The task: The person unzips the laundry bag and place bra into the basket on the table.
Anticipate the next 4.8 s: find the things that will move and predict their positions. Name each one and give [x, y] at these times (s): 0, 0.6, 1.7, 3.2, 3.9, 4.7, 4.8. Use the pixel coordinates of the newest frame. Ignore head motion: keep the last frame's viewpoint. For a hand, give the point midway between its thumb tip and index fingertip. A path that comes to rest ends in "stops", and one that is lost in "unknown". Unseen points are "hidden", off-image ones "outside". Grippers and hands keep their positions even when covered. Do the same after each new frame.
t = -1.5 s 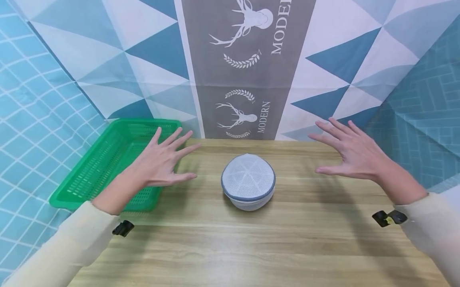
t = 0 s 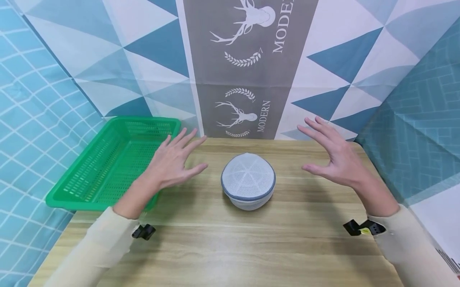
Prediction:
left hand: [202, 151] [208, 153] [220, 156] [229, 173] [229, 165] [230, 175] [229, 176]
right hand: [296, 147] [290, 151] [277, 160] [261, 170] [263, 171] [261, 168] [261, 168]

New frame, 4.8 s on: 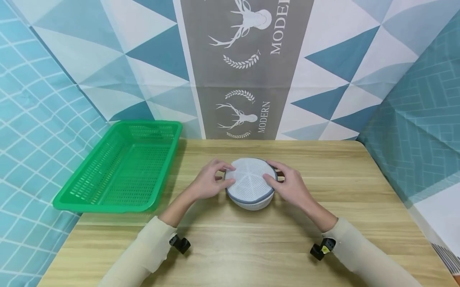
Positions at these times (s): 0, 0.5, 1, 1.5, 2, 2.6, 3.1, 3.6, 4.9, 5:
left hand: [230, 177] [235, 170] [234, 174] [232, 175] [236, 171] [231, 177] [234, 167] [234, 170] [235, 173] [234, 174]

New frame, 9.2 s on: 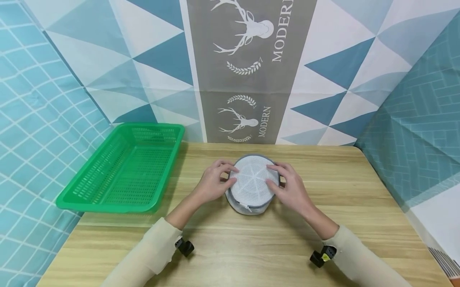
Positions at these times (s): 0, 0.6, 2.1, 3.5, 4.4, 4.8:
left hand: [233, 177] [237, 174] [245, 193] [244, 195] [242, 187] [243, 189]
right hand: [265, 175] [264, 179] [266, 186] [262, 193] [271, 193] [264, 197]

